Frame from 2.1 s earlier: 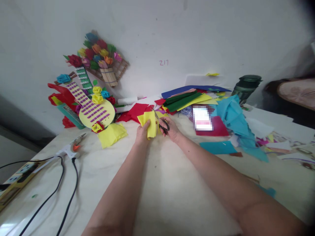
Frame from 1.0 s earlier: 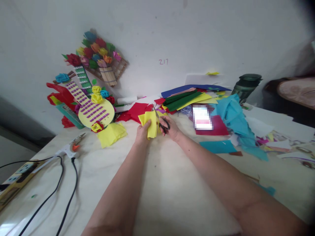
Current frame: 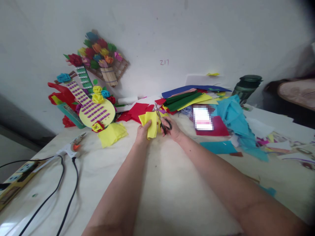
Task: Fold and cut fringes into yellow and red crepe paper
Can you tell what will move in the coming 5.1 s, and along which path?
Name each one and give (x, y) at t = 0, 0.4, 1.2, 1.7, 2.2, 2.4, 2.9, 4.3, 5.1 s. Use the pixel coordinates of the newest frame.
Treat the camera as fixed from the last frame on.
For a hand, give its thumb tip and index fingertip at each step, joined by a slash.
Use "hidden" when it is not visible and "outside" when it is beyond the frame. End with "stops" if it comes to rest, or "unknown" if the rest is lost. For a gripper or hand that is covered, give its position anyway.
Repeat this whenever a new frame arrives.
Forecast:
black-handled scissors: (162, 122) (162, 122) (162, 120) (162, 127) (162, 137) stops
yellow crepe paper square: (150, 123) (151, 124) (142, 122) (143, 123) (149, 124) (152, 124) (154, 123) (157, 123) (163, 120)
left hand: (152, 121)/(153, 121) (152, 121)/(153, 121) (144, 120)/(146, 118) (145, 120)/(145, 119) (152, 120)/(153, 119) (154, 122)/(154, 120) (149, 120)/(149, 121) (148, 120)/(149, 125) (116, 120)/(118, 122)
right hand: (161, 119)/(161, 120) (160, 120)/(162, 119) (159, 120)/(161, 122) (164, 130)/(167, 127) unknown

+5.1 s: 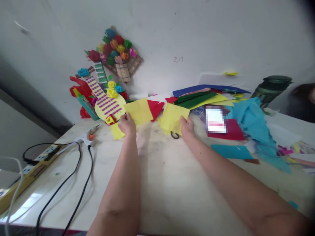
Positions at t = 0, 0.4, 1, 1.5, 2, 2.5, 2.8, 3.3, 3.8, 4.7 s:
black-handled scissors: (175, 135) (175, 135) (175, 135) (175, 127) (174, 126) (178, 122) (187, 121) (187, 128) (192, 130) (192, 130)
yellow crepe paper square: (175, 118) (175, 119) (180, 111) (174, 151) stops
yellow crepe paper sheet: (138, 112) (122, 121) (124, 126) stops
creased yellow crepe paper strip: (163, 122) (163, 122) (164, 125) (168, 119) (170, 119) (169, 121) (169, 121) (165, 121) (164, 121) (169, 122)
left hand: (128, 114)/(130, 117) (115, 124)/(110, 125) (156, 121)/(153, 123) (161, 125)/(159, 125) (162, 127)/(163, 123) (161, 125)/(162, 121) (158, 124)/(158, 120) (150, 123)/(151, 119) stops
right hand: (181, 117)/(180, 116) (181, 117)/(180, 117) (186, 111)/(185, 110) (170, 122)/(173, 129) (175, 131)/(176, 127) (181, 127)/(177, 122) (188, 124)/(186, 121) (187, 123)/(186, 121) (176, 126)/(178, 123) (191, 119)/(190, 117)

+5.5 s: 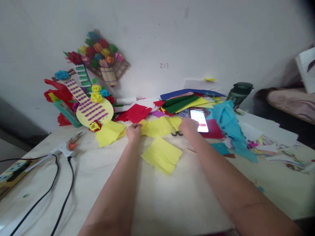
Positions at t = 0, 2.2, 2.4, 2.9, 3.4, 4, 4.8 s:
yellow crepe paper square: (162, 155) (150, 129) (150, 129) (146, 131) (145, 132) stops
creased yellow crepe paper strip: (160, 126) (171, 124) stops
right hand: (183, 125)/(183, 122) (156, 118)/(156, 120) (156, 118)/(157, 120) (154, 121)/(156, 122) (152, 123)/(155, 124) (152, 125)/(154, 122) (153, 124)/(151, 124)

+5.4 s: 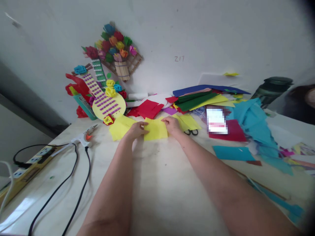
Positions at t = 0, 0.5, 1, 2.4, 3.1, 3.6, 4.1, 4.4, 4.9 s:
yellow crepe paper square: (156, 129) (155, 129) (150, 131) (153, 128) (154, 126) (164, 130) stops
stack of green, pink and yellow paper: (196, 100) (196, 100) (196, 100) (196, 100) (193, 99) (194, 96) (195, 93) (206, 87) (201, 85)
left hand: (149, 132)/(148, 125) (149, 132)/(148, 124) (149, 133)/(147, 124) (164, 127)/(164, 122) (169, 127)/(164, 119) (190, 115)/(187, 111) (193, 99)/(192, 98) (188, 96)/(188, 96) (175, 103)/(182, 94)
right hand: (166, 122)/(161, 122) (166, 125)/(161, 121) (153, 131)/(151, 125) (173, 110)/(171, 109) (186, 106)/(189, 103) unknown

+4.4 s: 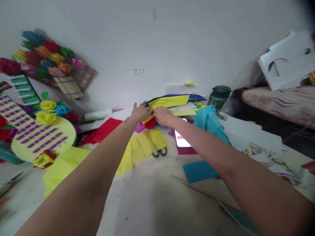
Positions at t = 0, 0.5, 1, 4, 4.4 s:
stack of green, pink and yellow paper: (166, 102) (163, 98) (157, 95) hidden hidden
long folded yellow crepe paper: (149, 119) (152, 116) (172, 110) (169, 74) (172, 99)
left hand: (152, 111)/(153, 111) (141, 119)/(148, 108) (140, 115)/(144, 105) (159, 92)/(155, 95) (168, 100)/(167, 102)
right hand: (157, 118)/(155, 118) (159, 118)/(157, 113) (157, 113)/(157, 113) (188, 40)/(173, 49) (186, 71)/(182, 65)

